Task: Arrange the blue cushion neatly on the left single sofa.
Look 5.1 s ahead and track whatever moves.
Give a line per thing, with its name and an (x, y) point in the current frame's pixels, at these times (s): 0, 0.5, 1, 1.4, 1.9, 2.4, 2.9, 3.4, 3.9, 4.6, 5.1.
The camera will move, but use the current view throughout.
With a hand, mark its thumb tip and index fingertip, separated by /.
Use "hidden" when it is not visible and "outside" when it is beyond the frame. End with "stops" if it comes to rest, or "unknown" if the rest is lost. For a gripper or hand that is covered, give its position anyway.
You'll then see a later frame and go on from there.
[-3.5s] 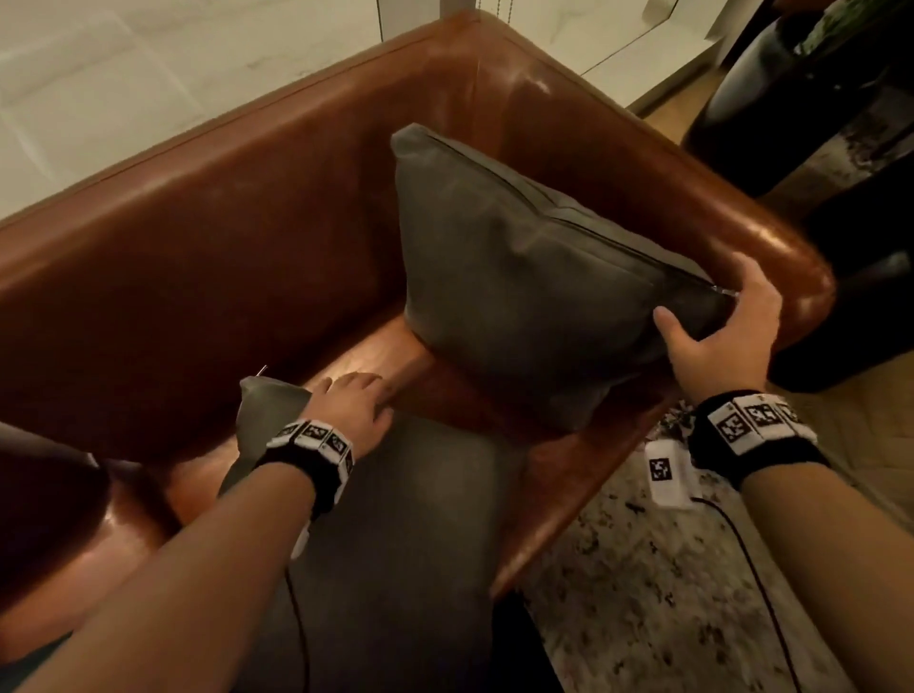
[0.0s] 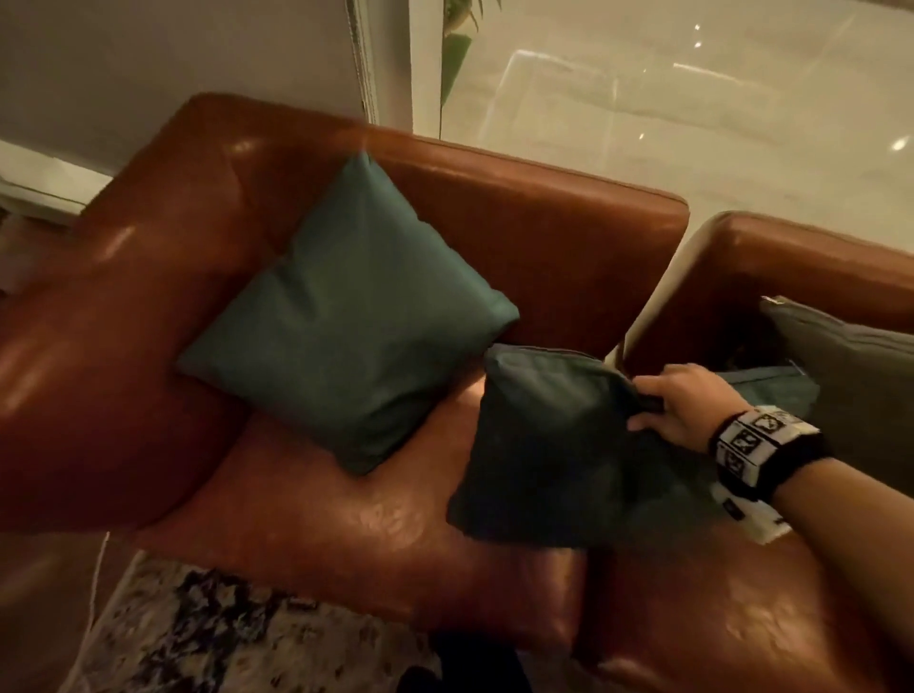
teal square cushion: (350, 317) (377, 308) (305, 277) (228, 356) (194, 366) (202, 358) (172, 361) (219, 368) (204, 377) (224, 390) (222, 388)
teal square cushion: hidden (625, 367) (585, 313) (495, 279) (471, 297) (289, 288) stops

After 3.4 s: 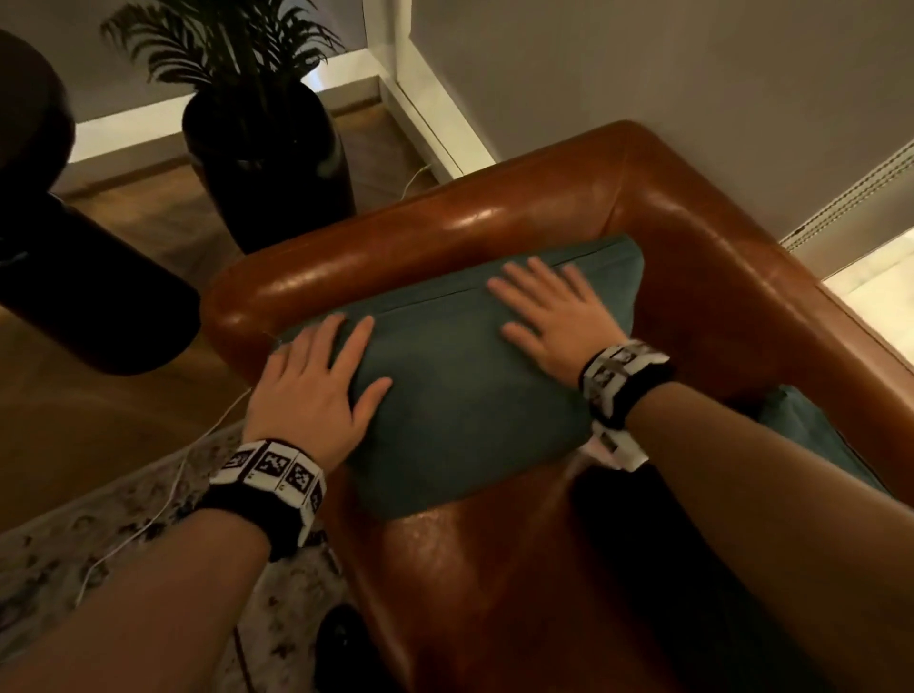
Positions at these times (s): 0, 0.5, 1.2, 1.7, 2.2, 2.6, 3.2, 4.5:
teal square cushion: (464, 379) (448, 376) (448, 394) (450, 394) (438, 387) (441, 381) (435, 375) (440, 384)
left hand: (378, 379)/(358, 327) (418, 386)/(393, 328) (369, 342)/(347, 349) (298, 364)/(272, 386) (371, 390)/(352, 339) (427, 408)/(416, 353) (397, 391)/(386, 339) (430, 395)/(413, 341)
right hand: (509, 324)/(500, 278) (428, 360)/(410, 321) (414, 323)/(423, 310) (512, 257)/(540, 258) (476, 357)/(465, 305) (443, 412)/(429, 364) (524, 395)/(550, 359) (453, 381)/(438, 332)

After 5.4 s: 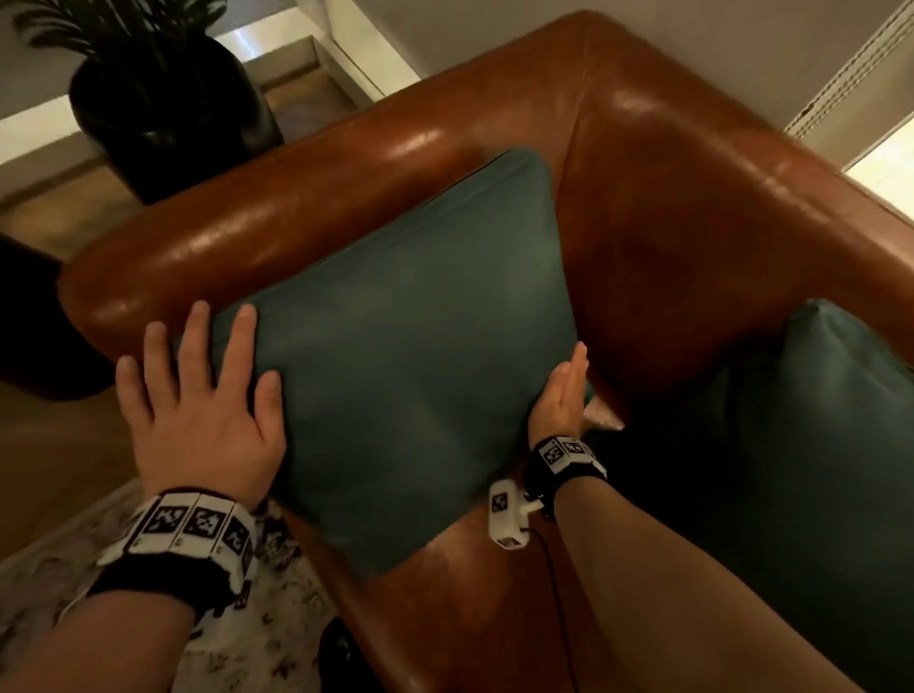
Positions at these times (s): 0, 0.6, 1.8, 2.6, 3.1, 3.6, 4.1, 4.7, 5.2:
teal square cushion: (400, 357) (387, 358) (381, 382) (384, 384) (391, 378) (387, 373) stops
left hand: (268, 374)/(242, 315) (389, 590)/(440, 536) (183, 344)/(163, 376) (141, 424)/(154, 413) (194, 473)/(224, 478) (242, 501)/(262, 495) (273, 521)/(279, 514) (307, 535)/(308, 514) (301, 541)/(287, 524)
right hand: (563, 364)/(580, 345) (358, 345)/(316, 294) (444, 185)/(491, 196) (550, 181)/(540, 198) (551, 248)/(545, 264) (573, 271)/(559, 285) (573, 299)/(556, 299) (555, 326)/(552, 319) (569, 339)/(563, 341)

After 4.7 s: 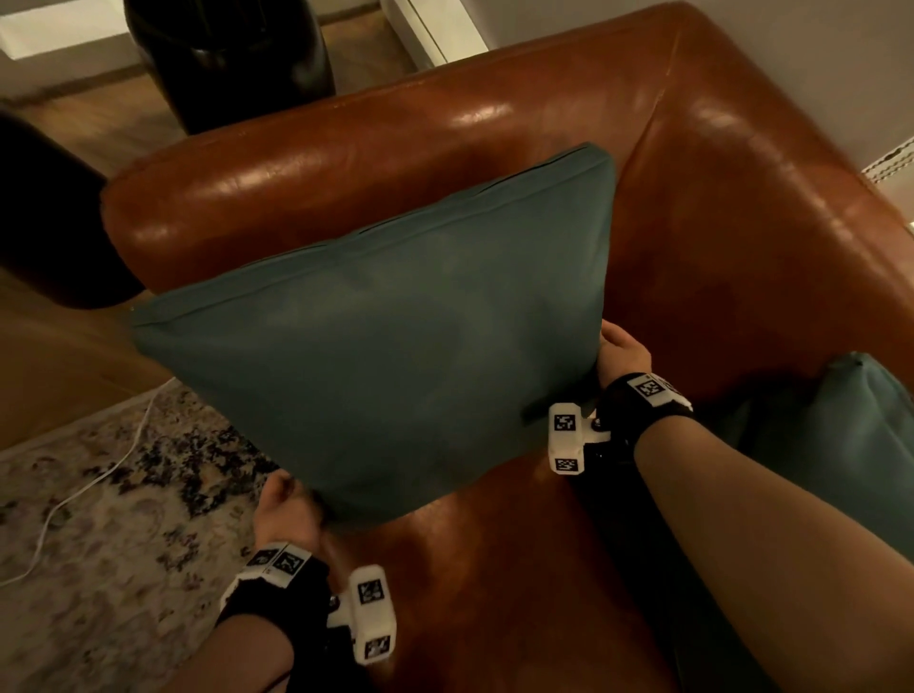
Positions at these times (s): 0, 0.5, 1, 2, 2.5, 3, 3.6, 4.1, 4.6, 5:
teal square cushion: (400, 336) (403, 342) (399, 337) (413, 366) (413, 368) (411, 364) (404, 361) stops
left hand: (306, 485)/(309, 465) (300, 489)/(288, 471) (315, 515)/(309, 485) (304, 271)/(272, 273) (240, 301)/(208, 330) (203, 308)/(194, 327) (181, 378)/(196, 391) (319, 356)/(302, 287) (356, 354)/(347, 285) (360, 367)/(340, 290)
right hand: (585, 328)/(582, 319) (596, 343)/(589, 344) (601, 363)/(592, 350) (339, 263)/(349, 236) (483, 201)/(519, 203) (523, 163)/(550, 170) (617, 173)/(624, 178) (434, 312)/(423, 246) (437, 340)/(419, 279) (444, 378)/(443, 308)

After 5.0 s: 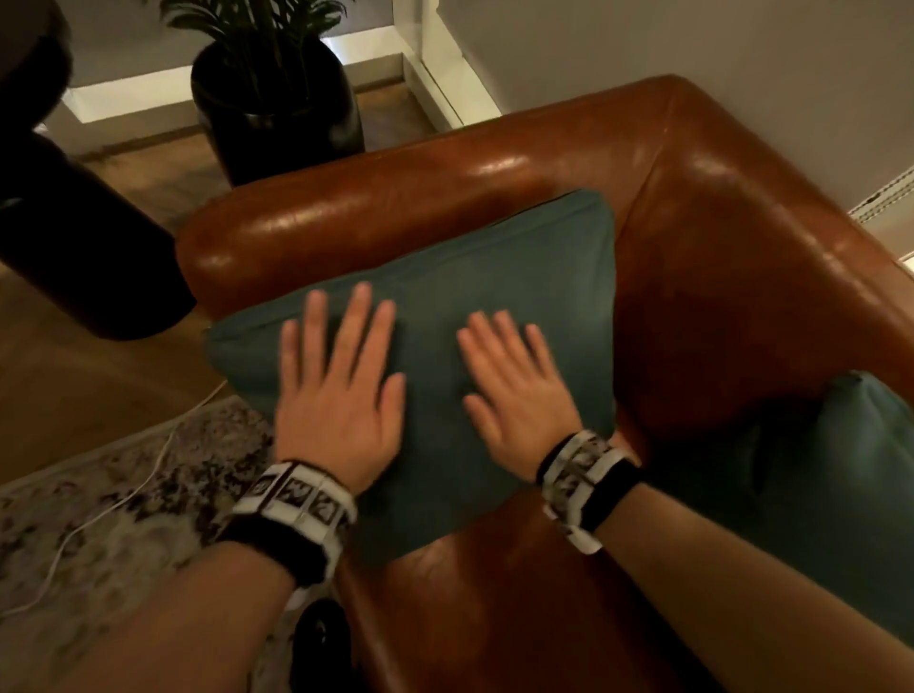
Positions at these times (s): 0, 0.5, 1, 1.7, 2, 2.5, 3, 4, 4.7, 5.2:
teal square cushion: (436, 369) (420, 360) (449, 380) (457, 391) (460, 392) (446, 385) (440, 377) (420, 379) (414, 361) (414, 353)
left hand: (396, 377)/(380, 308) (420, 526)/(453, 503) (351, 308)/(330, 260) (337, 298)/(312, 305) (296, 309)/(264, 326) (249, 383)/(242, 397) (281, 423)/(287, 434) (252, 396)/(268, 400) (318, 488)/(308, 497) (327, 510)/(317, 508)
right hand: (468, 393)/(469, 328) (581, 340)/(613, 294) (415, 305)/(394, 260) (427, 262)/(440, 260) (499, 222)/(544, 237) (608, 217)/(610, 225) (606, 293)/(606, 294) (605, 280)/(594, 285) (626, 332)/(610, 342) (616, 368)/(617, 375)

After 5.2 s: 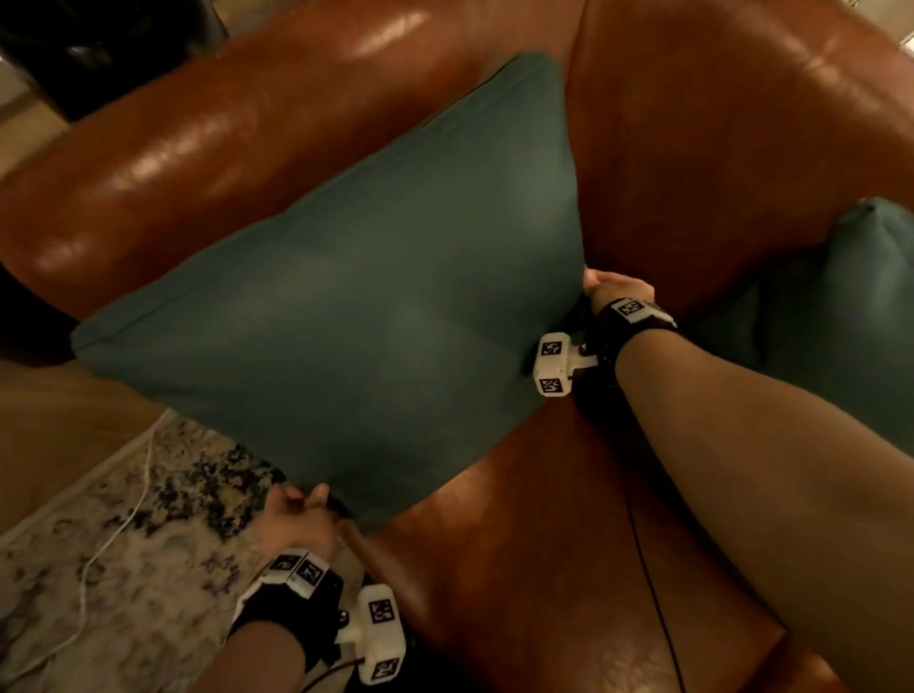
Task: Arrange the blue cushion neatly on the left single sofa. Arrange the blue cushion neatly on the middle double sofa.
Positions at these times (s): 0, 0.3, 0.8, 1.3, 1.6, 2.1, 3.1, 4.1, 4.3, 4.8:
teal square cushion: (371, 300) (362, 310) (411, 235) stops
teal square cushion: (814, 372) (814, 372) outside outside outside outside outside outside outside outside
right hand: (587, 265)/(589, 272) (620, 304)/(604, 305) outside outside outside outside outside outside outside outside

